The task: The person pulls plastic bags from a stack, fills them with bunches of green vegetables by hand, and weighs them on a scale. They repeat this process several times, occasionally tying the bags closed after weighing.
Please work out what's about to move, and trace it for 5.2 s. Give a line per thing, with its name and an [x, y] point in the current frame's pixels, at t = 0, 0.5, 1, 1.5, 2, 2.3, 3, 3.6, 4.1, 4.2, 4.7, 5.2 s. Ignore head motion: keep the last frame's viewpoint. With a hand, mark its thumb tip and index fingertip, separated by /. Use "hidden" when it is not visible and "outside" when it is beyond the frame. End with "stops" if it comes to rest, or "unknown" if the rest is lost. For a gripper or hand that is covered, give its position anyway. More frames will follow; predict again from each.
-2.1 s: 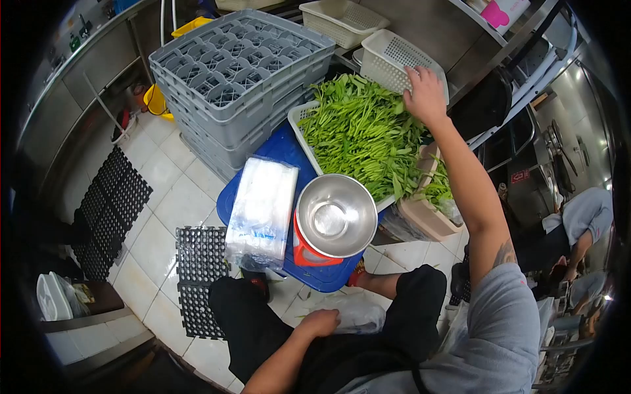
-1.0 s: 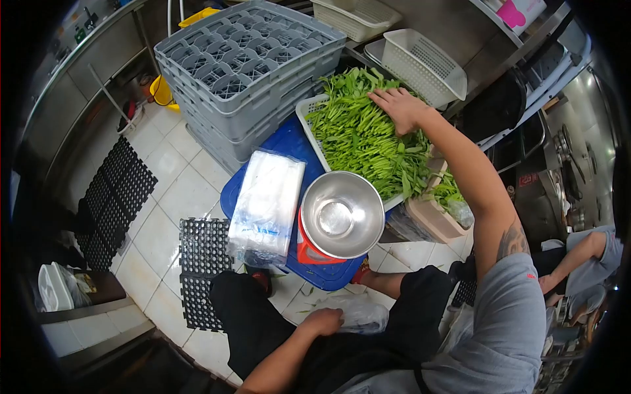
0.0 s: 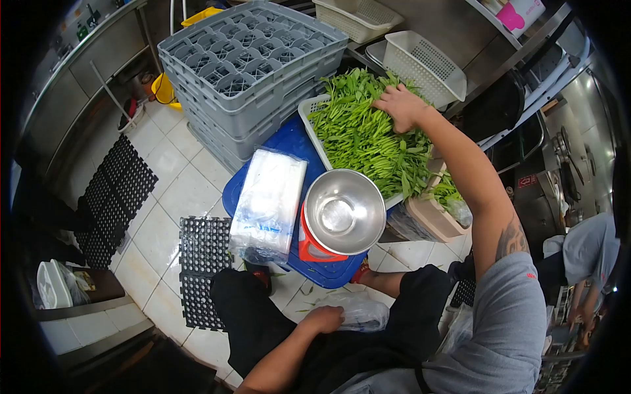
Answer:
clear plastic bag: [357, 312] [357, 312] [357, 311] [357, 311] [358, 311] [358, 312] [373, 304] [438, 192] [457, 264] [447, 278] [401, 349] [388, 316]
large bunch of green vegetables: [406, 115] [406, 115] [395, 111] [398, 110] [411, 103] [419, 97] [431, 90] [511, 121] [515, 307] [493, 320] [445, 338] [452, 326]
right hand: [400, 125]/[378, 106] [401, 117]/[377, 97] [391, 130]/[363, 101] [391, 123]/[370, 102] [409, 108]/[395, 74] [416, 95]/[410, 59] [437, 76]/[432, 52] [511, 106]/[507, 86] [499, 279]/[512, 240] [479, 291]/[487, 264] [446, 305]/[438, 296] [460, 298]/[452, 294]

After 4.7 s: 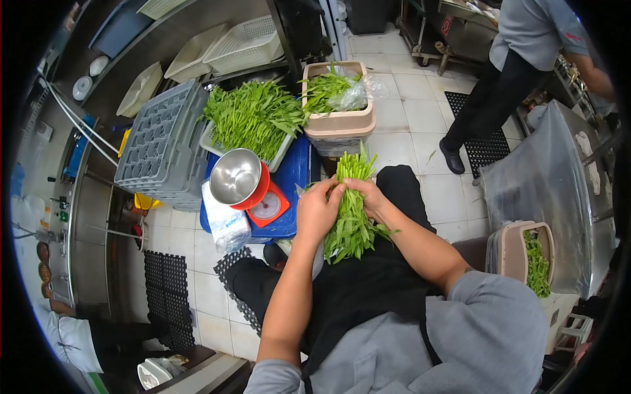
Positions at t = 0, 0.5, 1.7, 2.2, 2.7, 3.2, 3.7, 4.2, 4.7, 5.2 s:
clear plastic bag: [312, 241] [303, 222] [311, 168] [326, 180] [344, 192] [334, 212] [327, 243] [256, 201] [218, 165] [224, 170]
large bunch of green vegetables: [352, 209] [366, 195] [349, 198] [323, 181] [330, 197] [332, 210] [333, 249] [262, 208] [221, 172] [226, 176]
left hand: [340, 187]/[336, 183] [301, 232]/[295, 212] [322, 200]/[322, 195] [354, 226]/[348, 232] [367, 215]/[358, 220] [315, 200]/[314, 211] [308, 215]/[304, 221] [209, 186]/[216, 192] [192, 146]/[187, 156] [208, 154]/[187, 156]
right hand: [347, 180]/[337, 179] [371, 164]/[364, 167] [338, 166]/[325, 169] [320, 146]/[311, 155] [325, 169]/[327, 172] [342, 191]/[347, 176] [318, 227]/[313, 221] [326, 155]/[323, 144] [345, 194]/[344, 194] [346, 195]/[345, 195]

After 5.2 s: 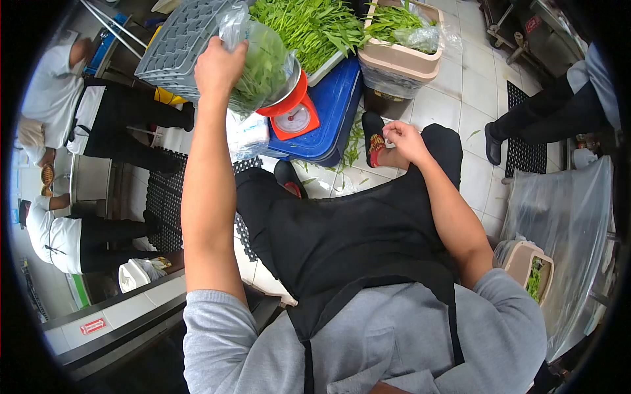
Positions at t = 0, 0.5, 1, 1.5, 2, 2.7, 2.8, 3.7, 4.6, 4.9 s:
clear plastic bag: [258, 65] [255, 65] [212, 47] [318, 170] [329, 167] [325, 167] [325, 167] [330, 167] stops
large bunch of green vegetables: [258, 72] [254, 70] [216, 58] [310, 165] [298, 168] [296, 168] [296, 170] [300, 169] stops
small bunch of green vegetables: hidden hidden hidden hidden [315, 17] [314, 13] [312, 11] outside outside outside
left hand: [244, 44]/[218, 43] [230, 23]/[208, 35] [162, 22]/[179, 25] [302, 141]/[301, 145] [333, 160]/[331, 161] [331, 158]/[330, 161] [331, 158]/[332, 160] [335, 158]/[336, 158] stops
right hand: [385, 132]/[384, 132] [385, 133]/[384, 132] [384, 133]/[383, 132] [317, 41]/[312, 35] [310, 19]/[294, 14] [306, 19]/[294, 16] [305, 18]/[292, 15] outside outside outside

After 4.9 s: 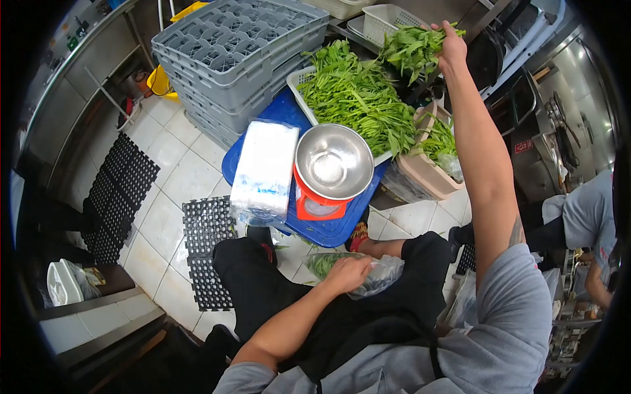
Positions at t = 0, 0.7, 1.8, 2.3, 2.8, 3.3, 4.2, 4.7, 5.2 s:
clear plastic bag: [363, 273] [382, 283] [394, 299] [390, 306] [369, 284] [419, 273] [407, 282] [405, 293] [392, 272]
large bunch of green vegetables: [326, 264] [344, 272] hidden [386, 293] [364, 287] hidden hidden hidden hidden
small bunch of green vegetables: [415, 49] [444, 145] [455, 236] [416, 269] [445, 294] [378, 278] [386, 261] hidden hidden
left hand: [371, 265]/[367, 265] [391, 251]/[386, 239] [399, 259]/[394, 255] [396, 278]/[388, 271] [370, 258]/[359, 267] [419, 285]/[416, 282] [424, 274]/[414, 275] [414, 264]/[406, 262] [392, 236]/[378, 231]
right hand: [444, 22]/[441, 23] [471, 109]/[468, 112] [487, 212]/[483, 214] [415, 249]/[408, 246] [450, 251]/[444, 254] [373, 251]/[368, 246] [364, 267]/[359, 260] [421, 293]/[421, 288] [472, 217]/[464, 200]

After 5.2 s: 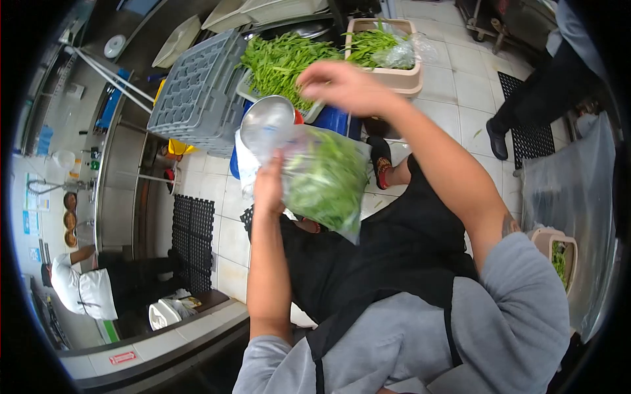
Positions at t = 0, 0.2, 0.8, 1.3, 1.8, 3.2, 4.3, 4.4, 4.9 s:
clear plastic bag: [321, 179] [255, 133] [252, 123] [252, 131] [251, 135] outside outside stops
left hand: [277, 149]/[288, 151] [206, 148]/[220, 133] [215, 145]/[223, 130] [218, 154]/[226, 141] [209, 175]/[217, 170] outside [247, 196]/[235, 194] [249, 192]/[238, 190] [234, 183]/[237, 182]
right hand: [308, 92]/[302, 85] [371, 116]/[367, 117] [393, 152]/[391, 152] [390, 155]/[388, 155] [389, 155]/[388, 156] [355, 162]/[355, 161] [320, 202]/[324, 200] [299, 210]/[303, 207] [248, 191]/[251, 185]

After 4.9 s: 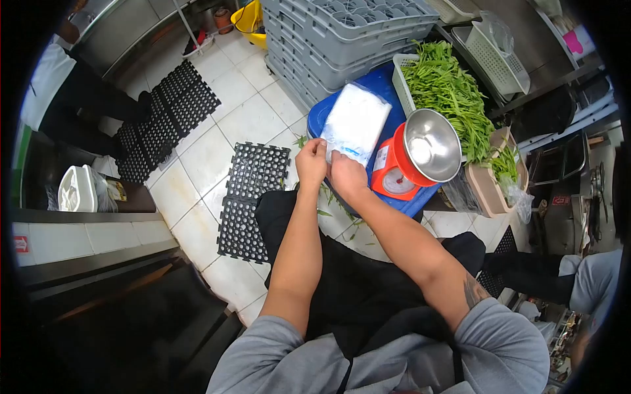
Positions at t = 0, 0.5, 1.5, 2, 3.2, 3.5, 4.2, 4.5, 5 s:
clear plastic bag: hidden [335, 143] [467, 256] [487, 258] [481, 274] [473, 274] [460, 265] [454, 269] [458, 280]
left hand: [324, 142]/[323, 142] [322, 148]/[315, 143] [404, 290]/[412, 231] [465, 260]/[465, 246] [465, 291]/[465, 279] [451, 275]/[450, 274] [448, 262]/[445, 257] [439, 254]/[443, 245] [448, 249]/[450, 251]
right hand: [330, 165]/[338, 161] [332, 152]/[336, 158] [520, 242]/[513, 228] [469, 304]/[461, 292] [478, 277]/[465, 285] [469, 283]/[460, 289] [458, 283]/[466, 269] [460, 283]/[463, 279] [480, 283]/[478, 279]

